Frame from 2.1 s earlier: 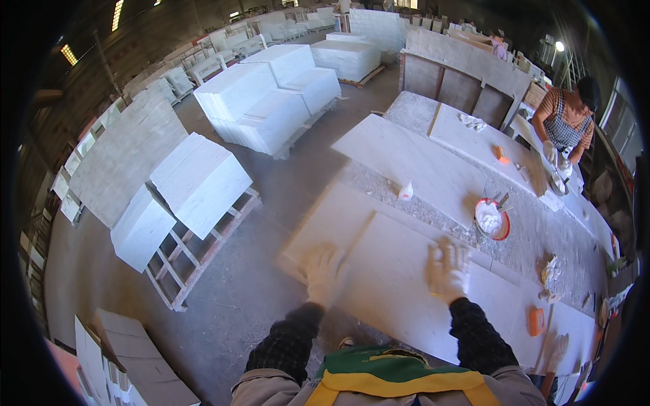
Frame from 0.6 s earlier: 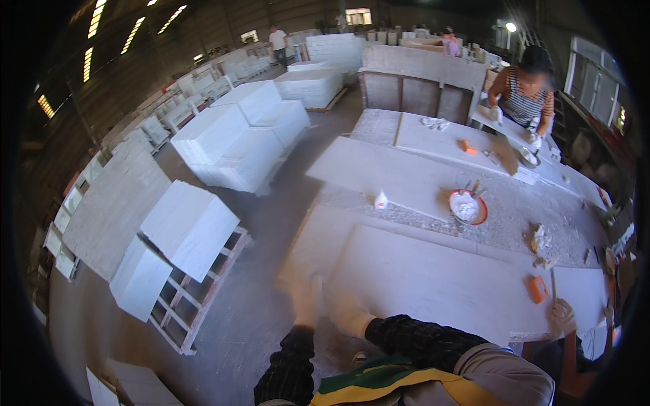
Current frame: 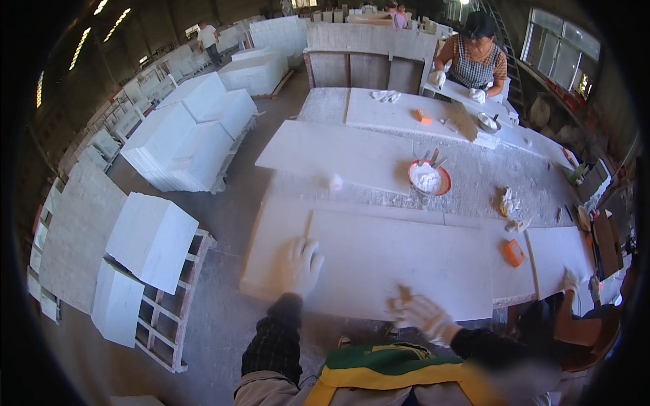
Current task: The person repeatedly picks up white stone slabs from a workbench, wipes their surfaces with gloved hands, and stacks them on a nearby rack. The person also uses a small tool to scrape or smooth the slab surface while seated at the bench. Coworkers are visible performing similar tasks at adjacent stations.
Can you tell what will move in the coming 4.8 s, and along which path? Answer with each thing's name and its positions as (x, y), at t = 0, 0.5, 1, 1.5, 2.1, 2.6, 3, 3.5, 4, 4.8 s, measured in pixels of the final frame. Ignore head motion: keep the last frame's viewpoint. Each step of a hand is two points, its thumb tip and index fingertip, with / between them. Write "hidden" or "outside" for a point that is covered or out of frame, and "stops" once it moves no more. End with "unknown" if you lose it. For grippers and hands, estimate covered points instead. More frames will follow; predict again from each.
left hand: (320, 258)/(314, 244) (314, 256)/(309, 243) (319, 256)/(312, 245) (315, 250)/(309, 240) (286, 281)/(285, 272) (271, 294)/(269, 285) (302, 282)/(299, 272) (350, 305)/(349, 291) (341, 326)/(341, 319) (326, 230)/(311, 208)
right hand: (415, 322)/(402, 314) (510, 316)/(509, 302) (501, 249)/(503, 229) (456, 277)/(461, 257) (313, 302)/(303, 288) (325, 318)/(311, 300) (447, 324)/(452, 301) (465, 328)/(478, 307) (469, 333)/(476, 317) (427, 271)/(436, 253)

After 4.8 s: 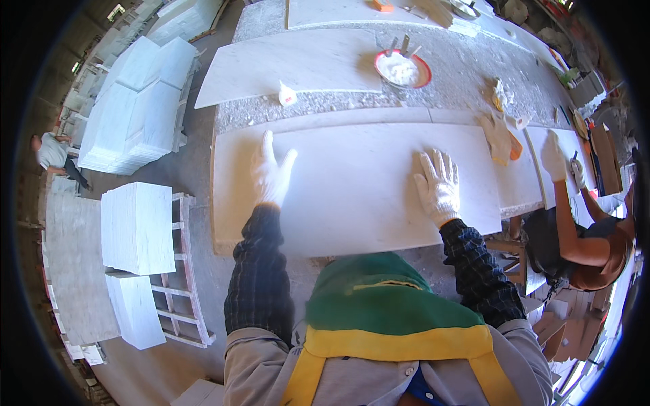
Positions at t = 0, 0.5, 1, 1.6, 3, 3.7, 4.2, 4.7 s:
small white glue bottle: (286, 95) (288, 100) (280, 132) (286, 128) (289, 126) (291, 129) (290, 129) (278, 128)
small metal scraper blade: hidden hidden hidden hidden (412, 87) (421, 94) (410, 106) (398, 196)
left hand: (291, 154)/(267, 134) (296, 104)/(284, 99) (290, 140)/(281, 135) (297, 138)/(291, 136) (300, 136)/(293, 137) (302, 139)/(294, 137) (299, 139)/(290, 138) (290, 133)/(284, 131)
right hand: (420, 179)/(427, 157) (421, 178)/(428, 156) (435, 150)/(441, 136) (417, 92)/(422, 98) (419, 93)/(416, 94) (424, 97)/(421, 100) (419, 115)/(414, 108) (411, 209)/(408, 200)

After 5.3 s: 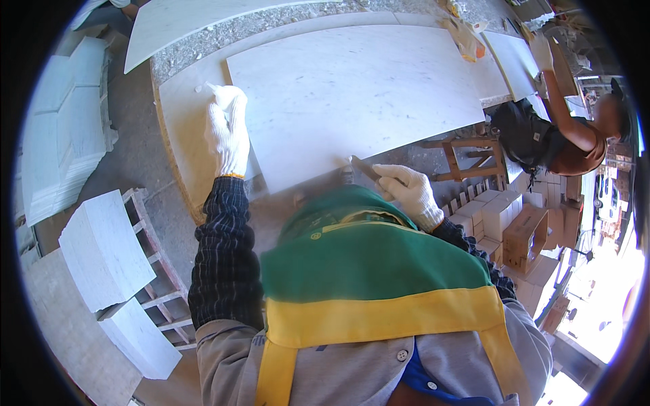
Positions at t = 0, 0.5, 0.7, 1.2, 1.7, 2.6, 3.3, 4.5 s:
small white glue bottle: (224, 96) (227, 94) (228, 93) (228, 93) (228, 93) (230, 94) (229, 94) (287, 130)
small metal scraper blade: (366, 168) (361, 178) (364, 172) (361, 162) (358, 159) stops
left hand: (240, 96)/(231, 96) (240, 100)/(230, 95) (240, 99)/(230, 93) (241, 99)/(232, 93) (238, 101)/(231, 95) (238, 100)/(233, 93) (239, 101)/(233, 95) (292, 143)/(287, 131)
right hand: (383, 180)/(376, 168) (379, 190)/(372, 177) (382, 185)/(375, 172) (375, 178)/(370, 163) (366, 177)/(365, 159) stops

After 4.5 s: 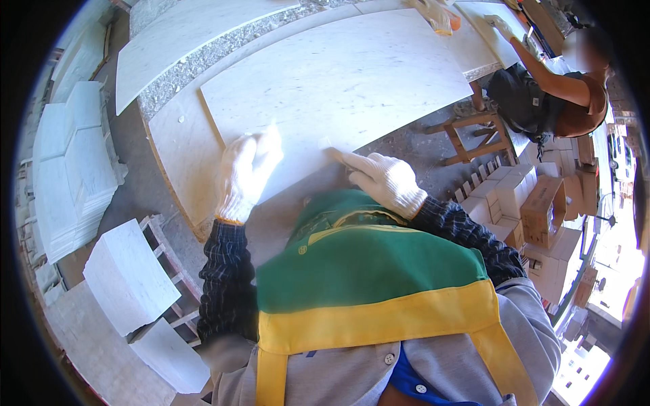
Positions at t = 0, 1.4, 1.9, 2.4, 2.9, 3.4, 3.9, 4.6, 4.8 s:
small white glue bottle: (266, 142) (293, 157) (300, 155) (300, 155) (293, 152) (184, 106) (205, 51) (214, 42) (214, 42)
small metal scraper blade: (337, 156) (365, 142) (365, 141) (365, 141) (369, 142) (353, 84) (344, 63) stops
left hand: (273, 154)/(266, 143) (289, 168)/(293, 157) (303, 163)/(289, 166) (302, 162)/(296, 161) (289, 166)/(286, 153) (200, 107)/(193, 107) (211, 59)/(205, 58) (216, 61)/(193, 53) (217, 69)/(191, 59)
right hand: (355, 175)/(347, 157) (375, 166)/(373, 143) (375, 166)/(373, 144) (375, 167)/(373, 143) (380, 165)/(378, 143) (363, 101)/(359, 84) (347, 81)/(345, 67) stops

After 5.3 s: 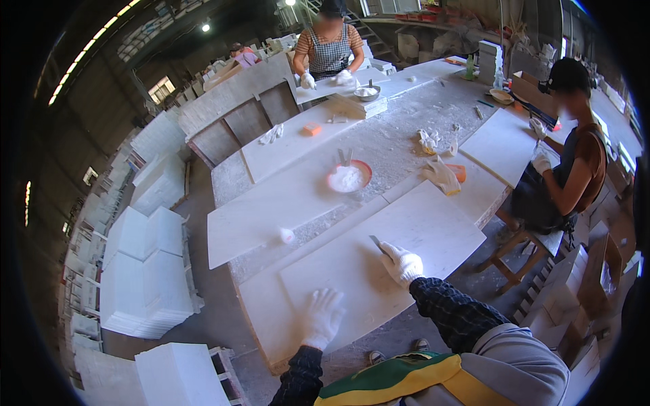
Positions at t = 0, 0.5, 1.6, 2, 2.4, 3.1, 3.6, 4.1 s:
small metal scraper blade: (379, 245) (381, 247) (423, 242) (424, 241) (420, 234) (411, 225) stops
left hand: (343, 309)/(339, 292) (363, 325)/(358, 309) (380, 325)/(358, 308) (378, 325)/(358, 309) (375, 319)/(355, 301) (384, 314)/(365, 293) (372, 298)/(351, 281) (375, 325)/(362, 298)
right hand: (382, 257)/(380, 245) (386, 258)/(382, 247) (429, 257)/(429, 245) (429, 255)/(429, 243) (425, 248)/(425, 236) (416, 236)/(416, 226) stops

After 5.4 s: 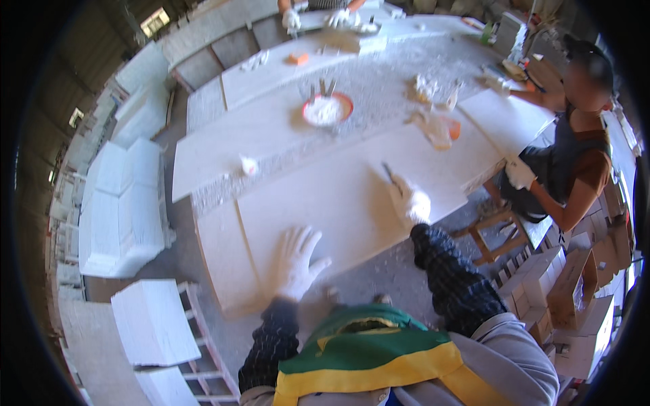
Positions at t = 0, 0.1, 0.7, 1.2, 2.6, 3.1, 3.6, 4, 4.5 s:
small metal scraper blade: (390, 174) (389, 175) (389, 174) (389, 173) (386, 203) (324, 270) (405, 252) (348, 259) (341, 256)
left hand: (326, 260)/(316, 234) (323, 255)/(314, 231) (389, 269)/(384, 241) (209, 290)/(203, 284) (290, 254)/(281, 241) (340, 276)/(333, 266) (353, 273)/(353, 253) (286, 235)/(276, 220) (287, 237)/(279, 223)
right hand: (391, 187)/(395, 177) (390, 187)/(394, 178) (390, 186)/(393, 176) (390, 186)/(393, 175) (391, 215)/(391, 202) (342, 295)/(333, 271) (403, 271)/(406, 245) (354, 273)/(350, 250) (343, 270)/(341, 251)

